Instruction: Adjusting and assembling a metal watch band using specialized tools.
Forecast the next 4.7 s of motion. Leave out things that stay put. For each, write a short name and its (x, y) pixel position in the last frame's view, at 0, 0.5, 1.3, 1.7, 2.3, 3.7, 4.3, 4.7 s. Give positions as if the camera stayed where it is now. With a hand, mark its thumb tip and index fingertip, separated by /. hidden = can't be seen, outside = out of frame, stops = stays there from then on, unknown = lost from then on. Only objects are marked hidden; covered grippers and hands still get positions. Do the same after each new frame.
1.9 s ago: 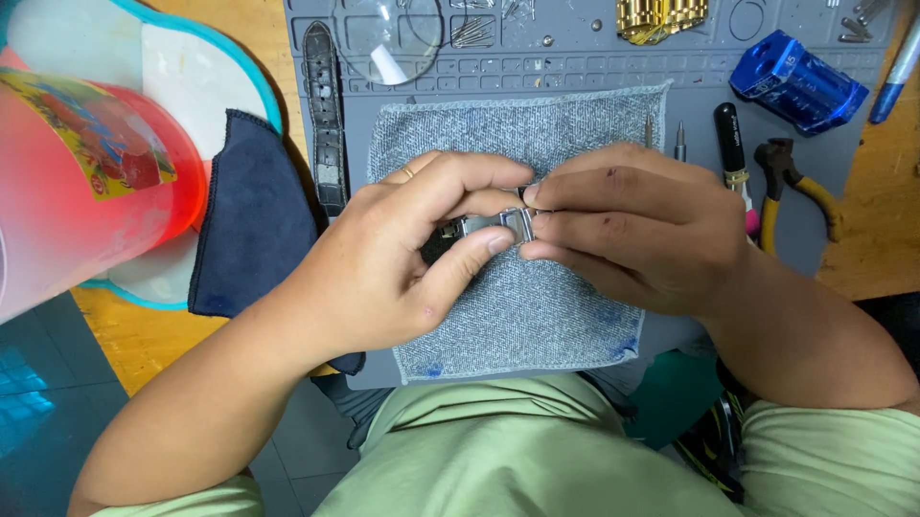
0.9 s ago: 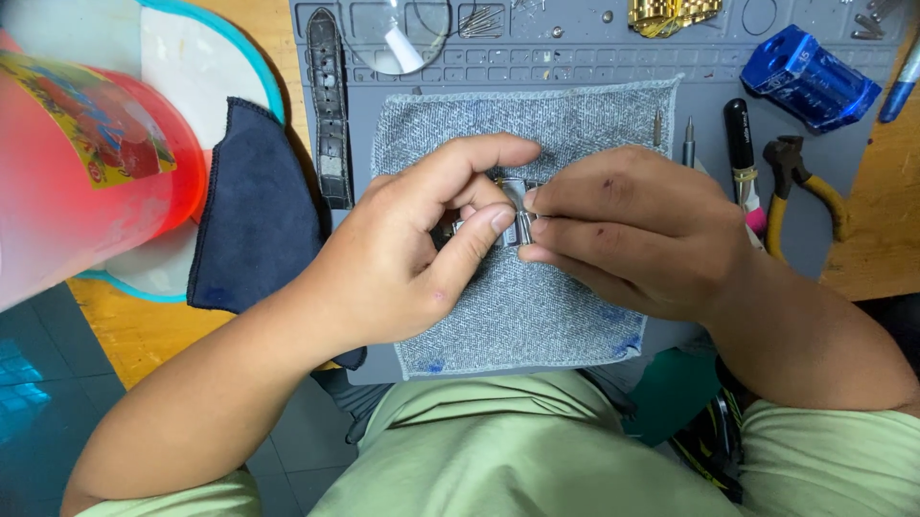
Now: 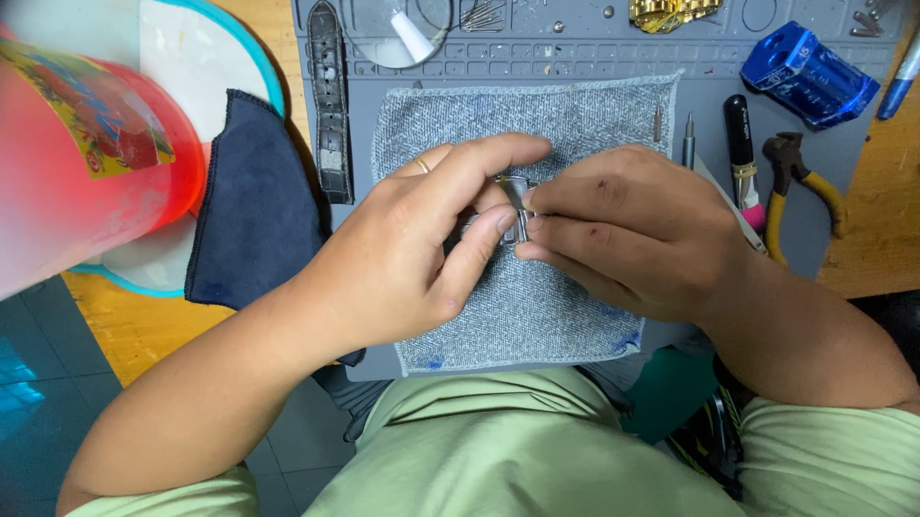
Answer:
silver metal-band wristwatch: (515, 213) (506, 215) (512, 213) (513, 214) (538, 208) (545, 214) (543, 212) (539, 207)
long dark gray spring bar tool: (689, 145) (689, 145) (689, 145) (689, 145) (689, 145) (689, 145) (671, 278) (848, 313)
left hand: (500, 223)/(535, 146) (503, 229)/(520, 224) (522, 234)/(528, 255) (521, 237)/(531, 259) (521, 232)/(530, 244) (525, 228)/(535, 245) (525, 225)/(526, 252) (520, 216)/(523, 245)
right hand: (524, 249)/(538, 241) (525, 241)/(536, 235) (519, 256)/(557, 252) (520, 261)/(559, 251) outside (741, 260)/(712, 221) (609, 267)/(615, 228) (663, 294)/(689, 239)

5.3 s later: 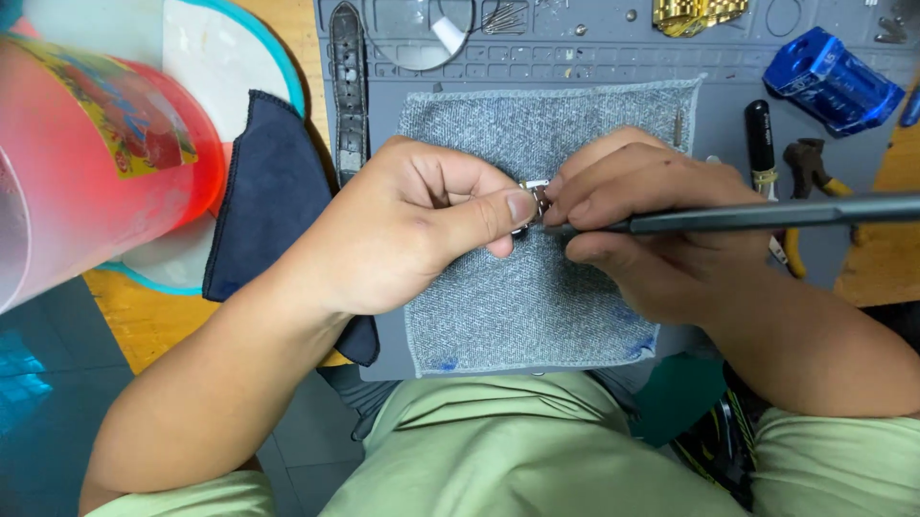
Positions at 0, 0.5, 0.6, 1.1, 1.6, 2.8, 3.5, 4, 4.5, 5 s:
silver metal-band wristwatch: (532, 203) (536, 206) (537, 207) (536, 206) (536, 206) (540, 208) (538, 213) (543, 216) (562, 213) (576, 198)
long dark gray spring bar tool: (755, 215) (752, 209) (752, 208) (745, 207) (744, 207) (706, 253) (645, 262) (662, 268) (730, 259) (761, 258)
left hand: (516, 209)/(529, 233) (520, 212)/(535, 224) (522, 210)/(534, 226) (519, 212)/(535, 221) (519, 212)/(534, 224) (517, 220)/(521, 248) (519, 204)/(525, 243) (513, 208)/(521, 238) (511, 232)/(533, 223) (533, 226)/(556, 168)
right hand: (565, 258)/(588, 226) (564, 252)/(584, 217) (563, 249)/(583, 216) (560, 248)/(578, 215) (560, 250)/(580, 220) (586, 221)/(596, 188) (539, 240)/(582, 212) (555, 249)/(605, 215) (614, 241)/(685, 202) (635, 230)/(719, 193)

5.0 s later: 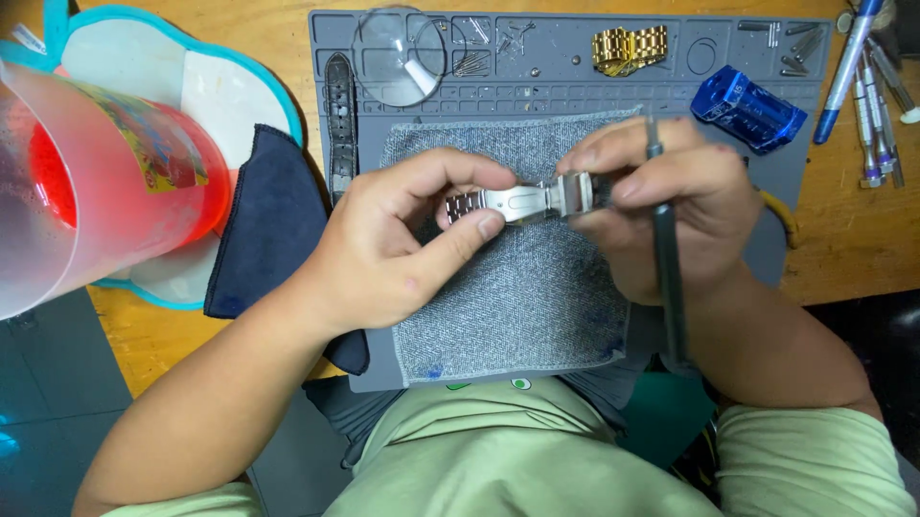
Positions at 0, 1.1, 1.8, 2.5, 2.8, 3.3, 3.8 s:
silver metal-band wristwatch: (522, 201) (529, 145) (498, 181) (519, 187) (510, 175) (486, 182) (475, 179)
long dark gray spring bar tool: (666, 237) (596, 271) (627, 246) (644, 231) (648, 224) (609, 240) (574, 254)
left hand: (489, 228)/(505, 178) (517, 252)/(518, 221) (497, 233)/(506, 140) (498, 234)/(518, 157) (486, 210)/(496, 147) (489, 200)/(504, 146) (472, 187)/(495, 142)
right hand: (573, 225)/(631, 188) (512, 254)/(532, 232) (542, 240)/(560, 198) (539, 212)/(583, 165) (550, 202)/(571, 153) (525, 224)/(550, 179) (505, 255)/(520, 209)

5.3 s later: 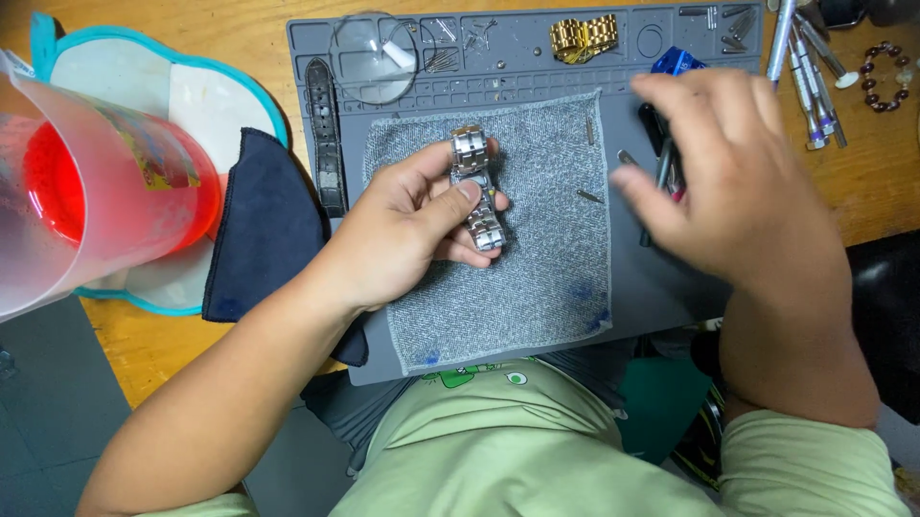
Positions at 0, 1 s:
right hand: (631, 182)/(637, 87) (491, 239)/(507, 169)

